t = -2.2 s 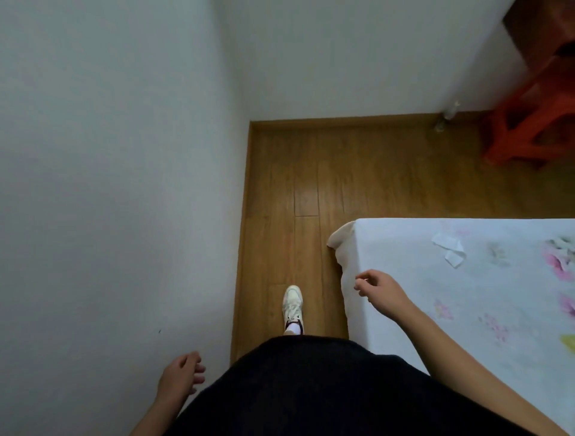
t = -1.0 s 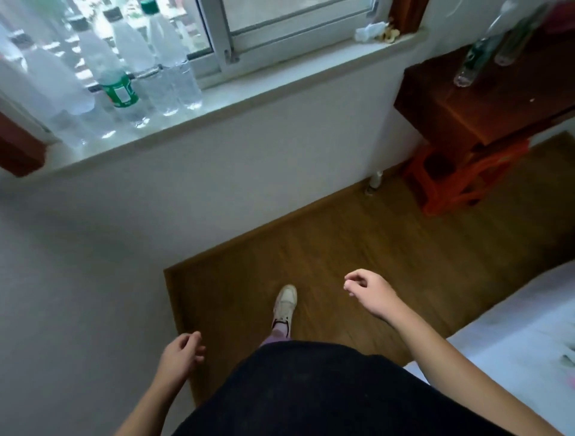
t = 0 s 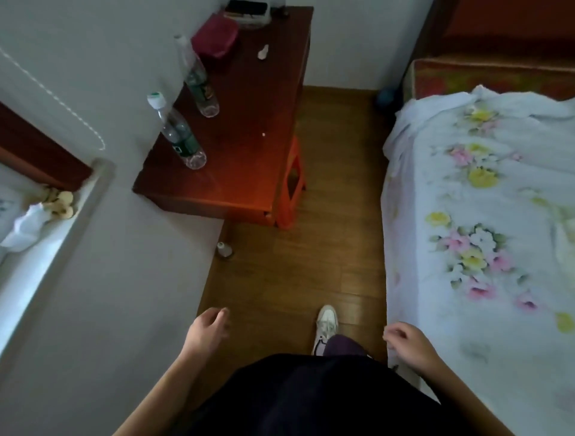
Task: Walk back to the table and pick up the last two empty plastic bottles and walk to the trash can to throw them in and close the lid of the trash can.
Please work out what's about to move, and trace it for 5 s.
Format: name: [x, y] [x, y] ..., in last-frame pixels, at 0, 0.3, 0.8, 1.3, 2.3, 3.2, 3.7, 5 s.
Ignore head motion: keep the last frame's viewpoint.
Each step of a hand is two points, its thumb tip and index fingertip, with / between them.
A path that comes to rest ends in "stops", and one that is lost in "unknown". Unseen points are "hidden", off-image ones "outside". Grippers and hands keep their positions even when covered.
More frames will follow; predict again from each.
clear plastic bottle with green label and white cap: [181, 136] [181, 136] [181, 136] [178, 132] [194, 263] outside outside outside
clear plastic bottle with green label and white cap: [199, 82] [199, 82] [199, 82] [199, 82] [182, 188] [246, 435] outside outside
left hand: [225, 310]/[230, 319] [213, 265]/[221, 270] [179, 177]/[177, 182] [193, 124]/[171, 129] [208, 243]/[189, 262] outside outside outside
right hand: [385, 337]/[382, 339] [331, 230]/[331, 231] [256, 137]/[258, 138] [203, 91]/[215, 75] [191, 185]/[174, 173] outside outside unknown

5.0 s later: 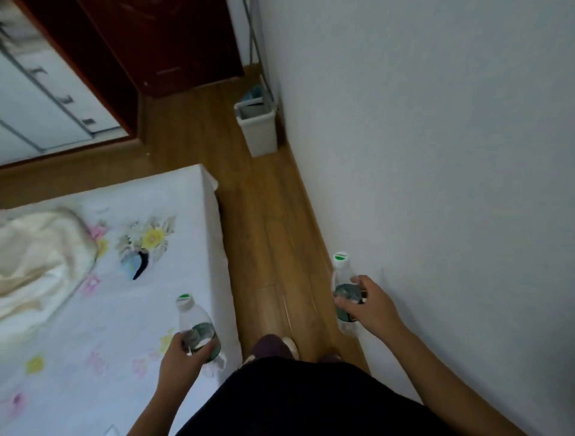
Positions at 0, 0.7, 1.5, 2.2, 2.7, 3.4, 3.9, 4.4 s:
clear plastic bottle with green label and white cap: [199, 334] [175, 185] [151, 102] [182, 47] [221, 76] [249, 95] [256, 105] hidden
clear plastic bottle with green label and white cap: [347, 296] [289, 169] [226, 57] [232, 45] [250, 84] [257, 95] [258, 104] [251, 92]
left hand: [216, 344]/[200, 339] [187, 188]/[177, 196] [161, 104]/[152, 115] [188, 50]/[184, 53] [226, 79]/[223, 79] [252, 96]/[249, 96] [251, 109]/[250, 110] [219, 110]/[219, 112]
right hand: [334, 298]/[348, 281] [279, 173]/[293, 167] [218, 58]/[227, 56] [225, 45]/[236, 48] [246, 84]/[253, 87] [252, 95]/[259, 97] [254, 105]/[261, 105] [247, 93]/[254, 94]

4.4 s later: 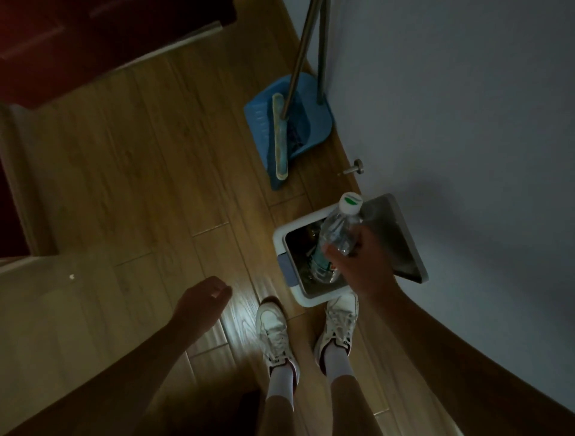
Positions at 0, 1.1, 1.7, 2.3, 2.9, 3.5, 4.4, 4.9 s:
clear plastic bottle with green label and white cap: [334, 240] [342, 249] [318, 237] [335, 239] [334, 241] [339, 238] [326, 234] [333, 238]
left hand: [230, 286]/[231, 291] [252, 266]/[252, 269] [237, 228]/[239, 228] [242, 232]/[241, 233] [238, 237]/[237, 238] [241, 231]/[240, 231] [243, 229]/[241, 228] [246, 235]/[244, 234]
right hand: [322, 247]/[336, 231] [344, 256]/[358, 236] [319, 248]/[325, 253] [324, 250]/[346, 247] [324, 253]/[345, 247] [331, 243]/[353, 242] [334, 241]/[346, 229] [343, 245]/[367, 233]

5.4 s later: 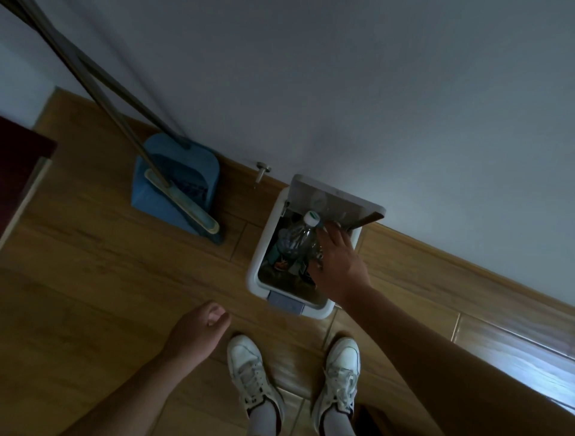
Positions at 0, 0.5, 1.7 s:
gray hinged trash can lid: [335, 202] [328, 198] [304, 251]
left hand: [228, 310]/[227, 310] [231, 301]/[228, 303] [178, 354]/[177, 353]
right hand: [310, 260]/[317, 223] [342, 235]/[335, 208] [285, 331]/[290, 285]

